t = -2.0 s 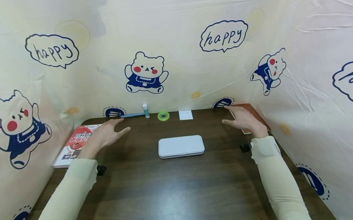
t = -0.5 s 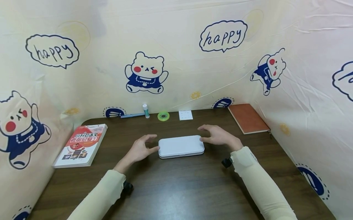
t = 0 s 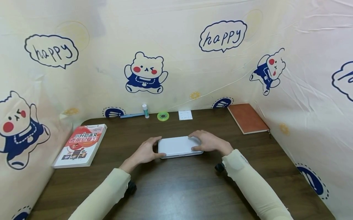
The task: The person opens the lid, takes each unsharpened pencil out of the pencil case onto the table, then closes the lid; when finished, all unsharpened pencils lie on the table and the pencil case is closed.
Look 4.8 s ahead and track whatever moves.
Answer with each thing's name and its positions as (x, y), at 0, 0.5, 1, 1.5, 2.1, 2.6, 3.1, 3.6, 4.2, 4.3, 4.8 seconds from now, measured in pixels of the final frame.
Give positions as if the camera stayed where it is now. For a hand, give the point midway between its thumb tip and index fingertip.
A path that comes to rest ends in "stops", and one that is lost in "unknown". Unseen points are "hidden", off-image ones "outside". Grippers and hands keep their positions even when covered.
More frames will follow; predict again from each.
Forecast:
right hand: (184, 143) (179, 147) (176, 147) (176, 148) (176, 148) (177, 147) (179, 145) (183, 133) (189, 125) (191, 125) (197, 132)

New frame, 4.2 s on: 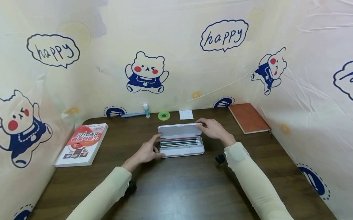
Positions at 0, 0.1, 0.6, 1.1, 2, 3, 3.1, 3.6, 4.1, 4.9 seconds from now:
dark blue pencil: hidden hidden hidden hidden (178, 145) (179, 144) (178, 144) (180, 142) (187, 138) (208, 132)
right hand: (190, 125) (192, 125) (198, 131) (189, 144) (187, 145) (186, 144) (187, 144) (188, 143) (196, 137) (216, 131)

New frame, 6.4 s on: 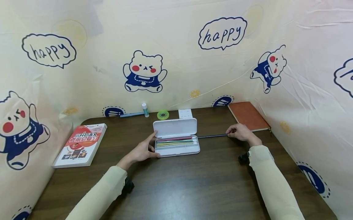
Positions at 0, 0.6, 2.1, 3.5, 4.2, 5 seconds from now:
teal green pencil: hidden hidden (174, 144) (174, 143) (183, 138) (208, 134)
right hand: (222, 135) (221, 133) (187, 142) (185, 143) (191, 138) (216, 134)

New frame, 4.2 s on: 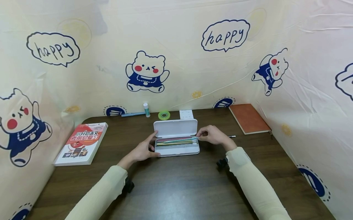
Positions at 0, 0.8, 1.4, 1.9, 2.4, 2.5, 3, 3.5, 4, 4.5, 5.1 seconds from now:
teal green pencil: (185, 139) (210, 135) (218, 140) stops
right hand: (192, 138) (217, 135) (225, 139) (224, 139) (223, 138) (221, 137) (207, 135) (192, 140) (186, 145) (185, 145) (187, 143)

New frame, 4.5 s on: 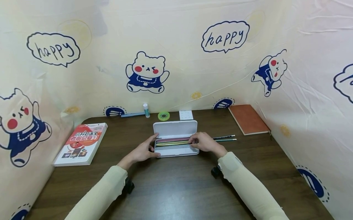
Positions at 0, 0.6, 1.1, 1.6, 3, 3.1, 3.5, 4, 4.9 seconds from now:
dark green pencil: (175, 144) (177, 143) (185, 141) (197, 139) (219, 142) stops
right hand: (184, 145) (187, 143) (194, 139) (206, 137) (228, 141) (227, 141) (227, 141) (221, 138) (194, 140)

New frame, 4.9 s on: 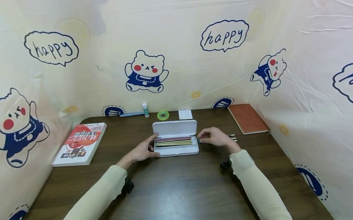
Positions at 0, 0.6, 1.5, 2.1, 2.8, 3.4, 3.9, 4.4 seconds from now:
yellow pencil: (174, 145) (174, 145) (175, 145) (180, 142) (205, 137) (219, 141) (220, 144) (220, 144)
right hand: (194, 139) (185, 145) (185, 145) (189, 141) (211, 136) (227, 140) stops

